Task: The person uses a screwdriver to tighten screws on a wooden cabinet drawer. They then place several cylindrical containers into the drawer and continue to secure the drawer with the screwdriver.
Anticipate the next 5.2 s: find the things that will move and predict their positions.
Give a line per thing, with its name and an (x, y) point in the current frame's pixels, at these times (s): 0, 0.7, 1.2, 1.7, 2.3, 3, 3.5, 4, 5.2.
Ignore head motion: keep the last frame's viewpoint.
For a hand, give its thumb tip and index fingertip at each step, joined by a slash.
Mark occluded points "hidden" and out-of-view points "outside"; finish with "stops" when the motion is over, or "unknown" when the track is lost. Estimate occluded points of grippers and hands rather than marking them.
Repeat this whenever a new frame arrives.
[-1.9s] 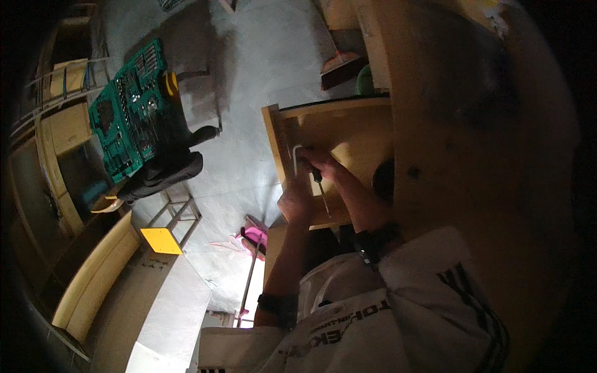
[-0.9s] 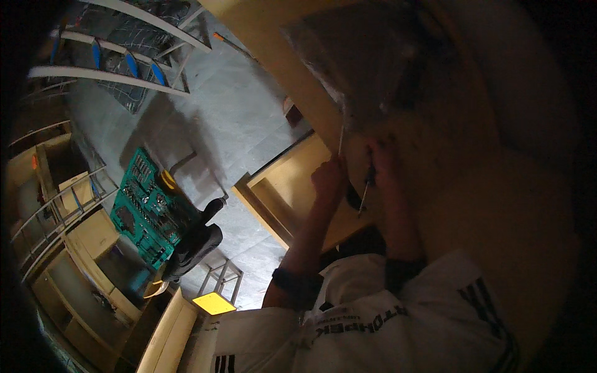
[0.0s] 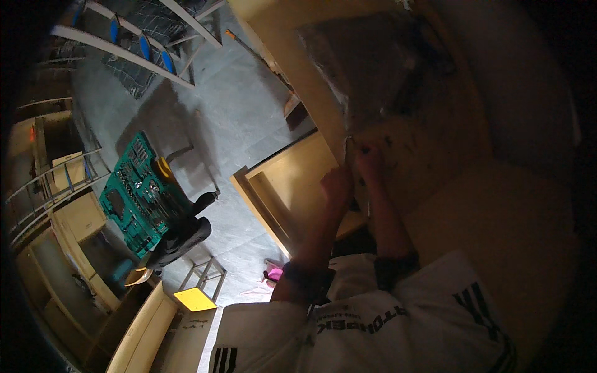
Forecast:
wooden drawer without a handle: (294, 191) (294, 191) (294, 191) (294, 191) (294, 191) (306, 198) (325, 172) (333, 170) hidden
wooden drawer with bottles: hidden hidden hidden hidden hidden hidden hidden (284, 94) (257, 103)
left hand: (346, 173)/(342, 177) (341, 155)/(340, 148) (350, 156)/(342, 156) (350, 164)/(346, 166) (309, 195)/(301, 190) (307, 229)/(299, 211) (330, 220)/(338, 207) (291, 111)/(297, 110) (214, 126)/(223, 130)
right hand: (356, 147)/(360, 148) (342, 165)/(343, 161) (358, 141)/(365, 140) (358, 135)/(367, 135) (351, 144)/(358, 138) (340, 215)/(347, 204) (329, 224)/(330, 216) (336, 223)/(342, 218) (298, 90)/(309, 87)

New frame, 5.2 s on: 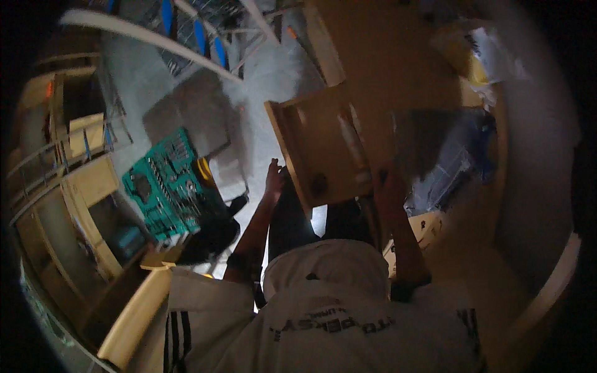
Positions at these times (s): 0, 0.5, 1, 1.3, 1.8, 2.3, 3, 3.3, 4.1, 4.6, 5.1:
green and black screwdriver: hidden (343, 177) (332, 154) (334, 153) (344, 171) (353, 188) (337, 175) (310, 179) (314, 191) (342, 170) (325, 169)
white and yellow spray bottle: hidden (297, 160) (297, 160) (288, 154) (340, 129) (343, 131) (348, 134) (348, 131) (329, 102) stops
white and yellow spray bottle: hidden (309, 152) (309, 152) (302, 151) (350, 138) (363, 139) (355, 145) (355, 143) (336, 114) stops
white and yellow spray bottle: hidden (337, 140) (315, 146) (318, 145) (360, 145) (360, 148) (360, 154) (360, 156) (342, 127) stops
left hand: (277, 162)/(282, 162) (302, 204)/(296, 204) (309, 205)/(296, 196) (313, 166)/(289, 162) (347, 153)/(331, 133) (364, 148)/(358, 126) (331, 194)/(321, 182) (313, 194)/(303, 181) (312, 201)/(306, 193) (325, 178)/(323, 172) (301, 176)/(304, 171)
right hand: (374, 172)/(382, 169) (356, 163)/(358, 162) (321, 154)/(332, 144) (322, 156)/(332, 147) (349, 160)/(357, 152) (359, 169)/(357, 170) (352, 166)/(350, 165) (353, 158)/(363, 159) (331, 136)/(340, 133) (356, 163)/(358, 161) (340, 159)/(339, 159)

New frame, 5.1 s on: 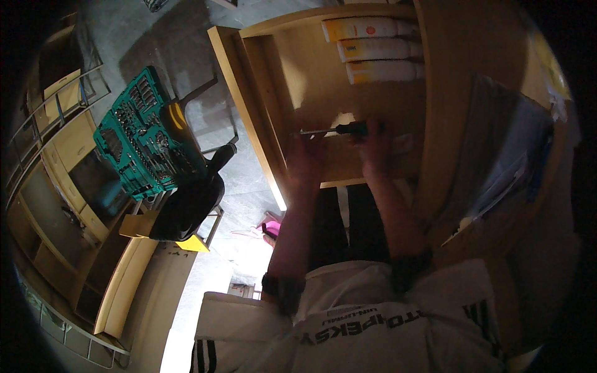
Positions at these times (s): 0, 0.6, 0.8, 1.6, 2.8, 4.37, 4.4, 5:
left hand: (306, 136)/(312, 128) (288, 134)/(297, 124) (288, 133)/(298, 123) (294, 133)/(302, 120) (311, 130)/(313, 119) (297, 124)/(299, 116) stops
right hand: (370, 118)/(366, 117) (363, 118)/(361, 117) (363, 117)/(360, 118) (367, 109)/(363, 109) (372, 123)/(370, 114) (376, 106)/(372, 104) (376, 105)/(371, 103) (375, 96)/(368, 99)

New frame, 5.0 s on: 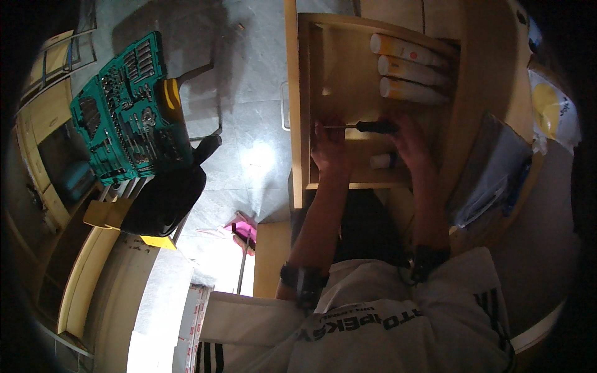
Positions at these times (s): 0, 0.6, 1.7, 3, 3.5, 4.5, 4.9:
green and black screwdriver: (363, 126) (363, 128) (386, 153) (354, 159) (388, 170) (527, 213) (465, 184)
left hand: (315, 124)/(316, 117) (270, 172)/(270, 168) (287, 125)/(287, 132) (290, 129)/(288, 132) (387, 151)/(389, 132) (474, 103)/(480, 97) (473, 104)/(482, 91)
right hand: (396, 111)/(388, 113) (393, 115)/(385, 114) (387, 115)/(383, 117) (324, 126)/(324, 137) (368, 130)/(363, 141) (540, 204)/(535, 195) (539, 197)/(535, 193)

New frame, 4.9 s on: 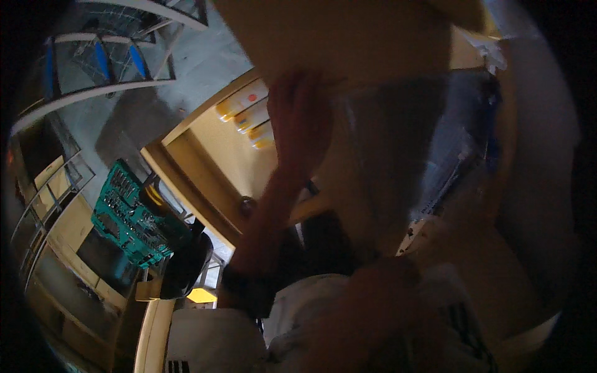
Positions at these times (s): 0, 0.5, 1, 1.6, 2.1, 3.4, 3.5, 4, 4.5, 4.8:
green and black screwdriver: (313, 216) (259, 206) (252, 200) (252, 200) (241, 154) (241, 150) (241, 149) (246, 145) (247, 137) (243, 141)
white and yellow spray bottle: (243, 100) (243, 100) (269, 107) (296, 115) (285, 114) (285, 114) (285, 114) hidden hidden hidden
white and yellow spray bottle: (253, 117) (253, 117) (276, 99) (309, 128) (287, 153) stops
white and yellow spray bottle: (262, 135) (262, 135) (297, 118) (330, 143) (327, 154) stops
left hand: (322, 101)/(317, 81) (261, 229)/(269, 220) (256, 220)/(260, 217) (250, 219)/(253, 214) (241, 175)/(238, 162) (230, 165)/(222, 160) (219, 165)/(220, 159) (215, 165)/(218, 157) (210, 163)/(211, 154) (210, 163)/(215, 150)
right hand: (398, 218)/(379, 215) (248, 178)/(247, 175) (232, 130)/(230, 107) (272, 160)/(271, 147) (247, 141)/(252, 134) (254, 127)/(263, 133) (255, 127)/(263, 133) (256, 131)/(256, 131) (283, 119)/(267, 110) (264, 132)/(262, 118)

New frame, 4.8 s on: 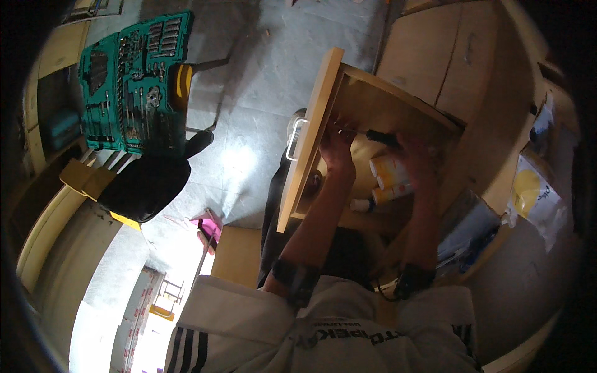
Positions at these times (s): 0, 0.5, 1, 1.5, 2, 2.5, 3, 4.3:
left hand: (328, 121)/(335, 113) (325, 120)/(334, 113) (330, 120)/(334, 112) (344, 176)/(350, 171) (301, 116)/(302, 130) (299, 121)/(297, 128) (300, 122)/(294, 125) (293, 115)/(297, 127)
right hand: (394, 147)/(395, 134) (398, 144)/(396, 137) (395, 143)/(390, 139) (398, 140)/(390, 143) (391, 137)/(389, 146) (391, 142)/(387, 141) stops

